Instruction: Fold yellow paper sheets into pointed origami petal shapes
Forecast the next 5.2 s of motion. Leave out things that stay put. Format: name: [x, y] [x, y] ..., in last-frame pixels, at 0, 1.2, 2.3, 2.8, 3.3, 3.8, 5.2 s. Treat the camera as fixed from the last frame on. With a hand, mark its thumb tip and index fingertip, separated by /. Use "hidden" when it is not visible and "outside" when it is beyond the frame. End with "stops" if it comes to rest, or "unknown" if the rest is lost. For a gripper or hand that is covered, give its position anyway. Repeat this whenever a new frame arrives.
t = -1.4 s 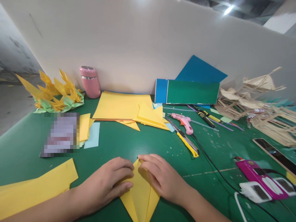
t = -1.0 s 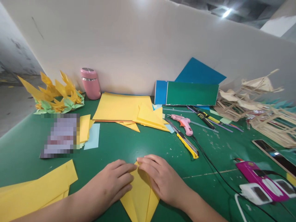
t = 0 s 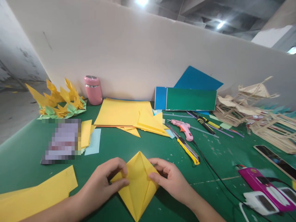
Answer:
yellow folded origami paper: [138, 184] [138, 178] [136, 181] [135, 166] [136, 165] [135, 165] [139, 168]
left hand: [125, 177]/[123, 179] [117, 175]/[120, 188] [131, 216]/[134, 180] [126, 165]/[130, 162] [126, 169]/[122, 175] [127, 167]/[123, 168] [123, 167]/[132, 162]
right hand: [147, 174]/[142, 167] [160, 170]/[147, 176] [144, 209]/[140, 176] [149, 169]/[144, 171] [151, 166]/[142, 166] [152, 166]/[140, 161] [149, 167]/[142, 160]

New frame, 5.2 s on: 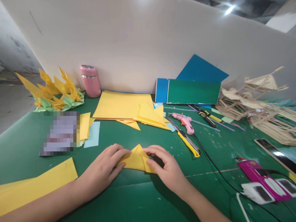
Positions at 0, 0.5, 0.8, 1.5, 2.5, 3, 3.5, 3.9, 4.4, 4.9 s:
yellow folded origami paper: [138, 160] [143, 165] [145, 168] [146, 169] [134, 157] [136, 155] [135, 155] [136, 155] [136, 156] [137, 163]
left hand: [122, 159]/[131, 154] [128, 162]/[127, 153] [129, 168]/[128, 156] [128, 167]/[128, 158] [100, 131]/[91, 126] [123, 165]/[128, 172] [122, 169]/[138, 166] [129, 175]/[140, 165] [128, 175]/[139, 166] [128, 165]/[133, 169]
right hand: [148, 159]/[141, 152] [146, 160]/[142, 142] [146, 153]/[144, 156] [146, 155]/[144, 158] [146, 157]/[143, 149] [147, 157]/[143, 150] [145, 158]/[139, 163] [146, 158]/[140, 157] [162, 164]/[157, 169] [145, 160]/[140, 150]

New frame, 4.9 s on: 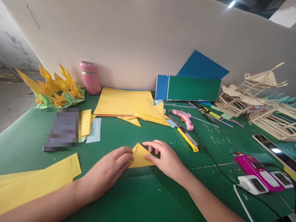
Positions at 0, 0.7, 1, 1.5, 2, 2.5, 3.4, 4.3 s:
left hand: [129, 159]/[134, 163] [126, 158]/[134, 158] [127, 158]/[135, 156] [127, 158]/[135, 159] [127, 159]/[135, 159] [129, 162]/[134, 166] [129, 162]/[133, 167] [118, 161]/[131, 163]
right hand: [145, 155]/[141, 146] [145, 157]/[137, 147] [144, 155]/[137, 148] [144, 154]/[137, 149] [144, 155]/[140, 152] [145, 156]/[140, 161] [147, 159]/[140, 162] [146, 161]/[140, 163]

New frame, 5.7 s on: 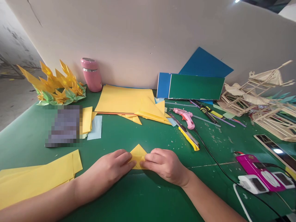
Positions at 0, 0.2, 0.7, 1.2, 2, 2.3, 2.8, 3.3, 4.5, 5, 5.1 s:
yellow folded origami paper: [138, 158] [139, 159] [139, 159] [139, 159] [138, 160] [139, 160] [139, 149] [143, 140] [138, 121] stops
left hand: [128, 164]/[135, 168] [131, 167]/[138, 169] [133, 171]/[141, 173] [130, 165]/[142, 170] [128, 164]/[139, 170] [119, 162]/[138, 170] [127, 141]/[137, 143] [128, 128]/[142, 120] [121, 116]/[133, 102] [122, 126]/[139, 123] [121, 127]/[138, 122]
right hand: [145, 163]/[141, 165] [144, 163]/[141, 165] [145, 164]/[141, 167] [144, 165]/[141, 168] [148, 158]/[147, 167] [151, 162]/[147, 163] [140, 161]/[135, 156] [137, 158]/[137, 142] [141, 130]/[138, 127] [145, 120]/[142, 120] [152, 117]/[150, 117]

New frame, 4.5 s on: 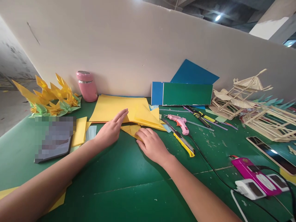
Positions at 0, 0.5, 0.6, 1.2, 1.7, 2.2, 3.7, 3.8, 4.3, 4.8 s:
yellow creased square paper sheet: [146, 117] [146, 117] [146, 118] [142, 117] [132, 141] [134, 163] [133, 185] [133, 186] [136, 184] [136, 170]
left hand: [116, 126]/[128, 111] [117, 136]/[135, 132] [116, 136]/[134, 131] [128, 136]/[133, 127] [118, 136]/[106, 127] [122, 165]/[121, 137] [114, 142]/[110, 128] [120, 149]/[117, 134] [126, 166]/[129, 169] [130, 164]/[133, 166]
right hand: [137, 139]/[134, 136] [140, 129]/[137, 128] [147, 125]/[145, 125] [149, 129]/[143, 122] [150, 157]/[139, 150] [158, 161]/[143, 164] [148, 185]/[136, 190] [147, 184]/[136, 192] [143, 181]/[137, 183] [147, 166]/[144, 157]

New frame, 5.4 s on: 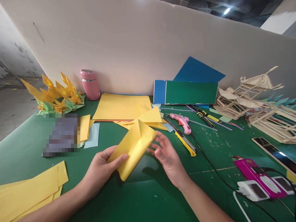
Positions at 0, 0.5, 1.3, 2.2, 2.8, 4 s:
yellow creased square paper sheet: [133, 149] [136, 166] [135, 166] [132, 172] [134, 168] [134, 176]
left hand: [131, 154]/[131, 153] [134, 160]/[127, 157] [136, 162]/[130, 168] [136, 162]/[127, 171] [136, 159]/[133, 163] [131, 165]/[137, 153]
right hand: [155, 151]/[154, 133] [138, 161]/[136, 163] [137, 165]/[140, 165] [136, 171]/[135, 167] [137, 161]/[140, 164] [143, 153]/[150, 163]

